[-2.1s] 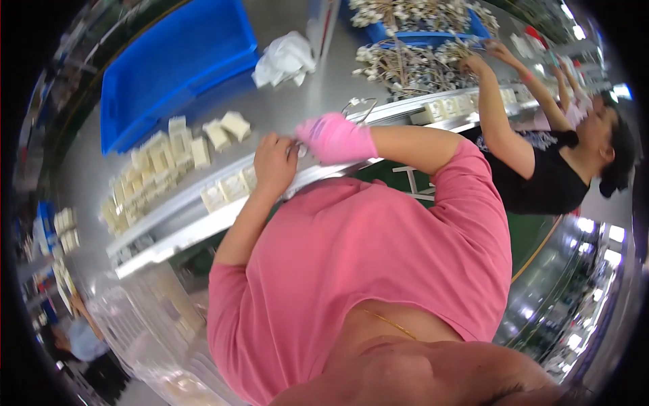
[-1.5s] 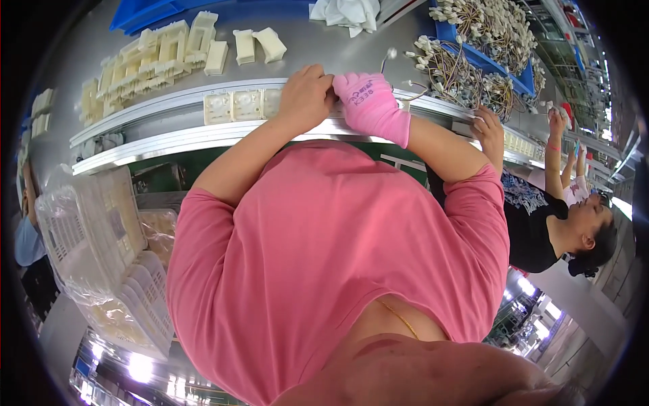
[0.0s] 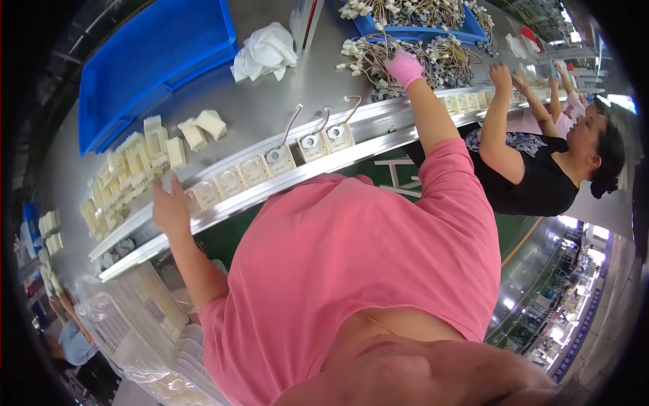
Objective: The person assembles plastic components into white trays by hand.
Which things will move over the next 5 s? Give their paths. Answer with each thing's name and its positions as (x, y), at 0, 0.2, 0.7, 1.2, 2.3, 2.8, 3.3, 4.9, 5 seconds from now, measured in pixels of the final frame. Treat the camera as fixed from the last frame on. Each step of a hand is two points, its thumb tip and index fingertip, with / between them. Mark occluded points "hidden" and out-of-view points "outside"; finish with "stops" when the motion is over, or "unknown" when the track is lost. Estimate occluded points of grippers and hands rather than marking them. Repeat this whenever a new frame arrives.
white housing with wired motor: (340, 136) (349, 135) (380, 124) stops
white housing with wired motor: (313, 145) (322, 142) (356, 132) stops
white plastic housing: (279, 161) (298, 152) (335, 146) stops
small round motor with wires: (275, 155) (295, 148) (334, 141) stops
white plastic housing: (253, 171) (273, 161) (301, 150) stops
white plastic housing: (230, 182) (249, 173) (274, 161) (274, 161) hidden hidden hidden hidden hidden
white plastic housing: (207, 194) (224, 184) (251, 171) stops
white plastic housing: (190, 202) (207, 194) (229, 181) stops
small round motor with wires: hidden hidden (417, 41) (339, 64) (293, 143) (287, 142) (280, 141) (293, 137) (290, 137)
left hand: (175, 176)/(161, 180) (194, 166)/(179, 171) (212, 152)/(199, 151) (282, 108)/(269, 81) (292, 147)/(287, 144) (285, 146)/(284, 139) (283, 147)/(283, 136) (292, 139)/(286, 137) (293, 139)/(288, 136)
right hand: (388, 59)/(400, 56) (390, 64)/(396, 61) (429, 34)/(425, 38) (342, 39)/(338, 44) (302, 153)/(304, 140) (296, 159)/(298, 149) (292, 162)/(294, 154) (304, 141)/(300, 134) (306, 141)/(302, 133)

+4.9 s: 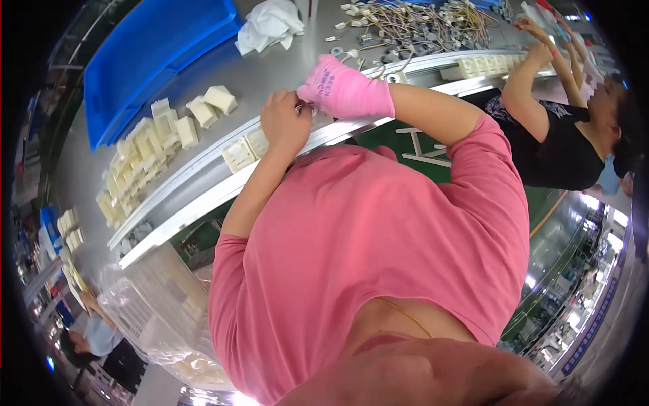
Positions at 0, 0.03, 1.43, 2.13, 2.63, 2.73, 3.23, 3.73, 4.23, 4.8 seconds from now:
right hand: (314, 109)/(310, 102) (316, 108)/(311, 101) (319, 89)/(323, 71) (353, 83)/(359, 69) (394, 49)/(413, 21) (458, 22)/(479, 12) (394, 46)/(399, 40) (389, 49)/(391, 48) (392, 51)/(392, 48) (387, 51)/(393, 59)

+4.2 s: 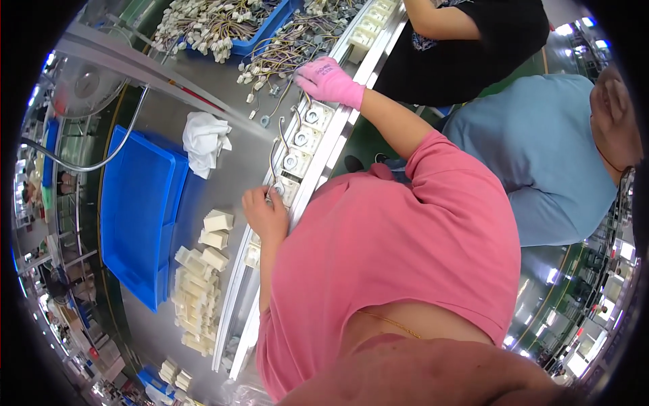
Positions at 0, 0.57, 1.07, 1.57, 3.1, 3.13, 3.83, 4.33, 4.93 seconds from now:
small round motor with wires: hidden hidden hidden hidden hidden hidden (284, 4) (217, 135) (246, 181)
left hand: (273, 190)/(269, 191) (273, 189)/(268, 190) (268, 190)/(263, 191) (269, 191)/(263, 192) (230, 250)/(221, 251) (229, 256)/(221, 259) (222, 228)/(214, 228) (262, 155)/(275, 163) (227, 176)/(240, 158)
right hand: (300, 82)/(300, 77) (297, 85)/(308, 86) (291, 86)/(304, 87) (291, 87)/(302, 87) (299, 47)/(300, 41) (299, 49)/(300, 43) outside/(284, 4) (215, 132)/(219, 143) (255, 186)/(237, 172)

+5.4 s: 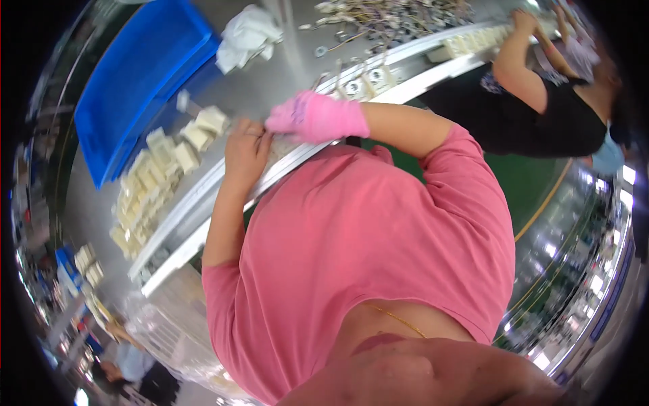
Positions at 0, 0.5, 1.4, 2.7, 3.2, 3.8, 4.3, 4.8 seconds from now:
small round motor with wires: (266, 130) (262, 135) (252, 130) hidden hidden (257, 135) stops

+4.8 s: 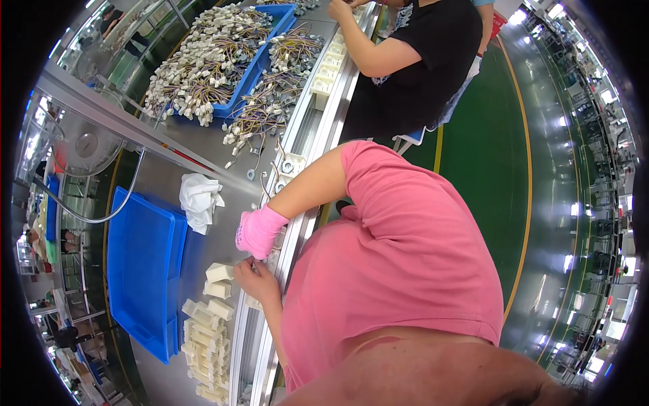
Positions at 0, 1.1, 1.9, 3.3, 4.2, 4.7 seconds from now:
small round motor with wires: (255, 265) hidden (271, 246) (269, 237) hidden hidden
small round motor with wires: hidden hidden hidden (246, 75) (202, 177) (236, 232)
left hand: (257, 261)/(253, 261) (262, 260)/(256, 258) (263, 255)/(258, 253) (248, 261)/(245, 258) (225, 234)/(242, 237) (219, 234)/(230, 225)
right hand: (265, 255)/(259, 244) (267, 258)/(265, 255) (273, 241)/(263, 238) (244, 88)/(244, 82) (210, 187)/(193, 167) (240, 242)/(232, 230)

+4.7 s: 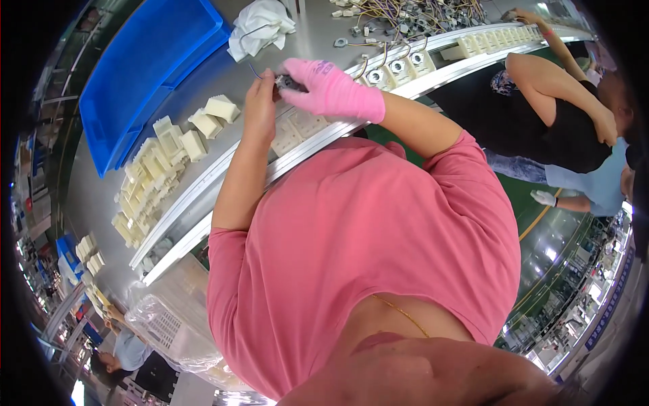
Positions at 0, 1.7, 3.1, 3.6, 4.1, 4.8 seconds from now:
small round motor with wires: (285, 81) (298, 117) (304, 117) (304, 117) (315, 111) (314, 110)
small round motor with wires: (341, 43) (341, 43) (341, 43) (334, 39) (328, 36) (312, 54)
left hand: (264, 71)/(281, 71) (290, 118)/(284, 116) (298, 117)/(295, 111) (302, 119)/(297, 112) (308, 114)/(303, 105) (300, 57)/(320, 69)
right hand: (284, 94)/(285, 76) (303, 115)/(296, 107) (317, 108)/(310, 99) (311, 80)/(308, 72) (343, 48)/(333, 40) (311, 36)/(290, 37)

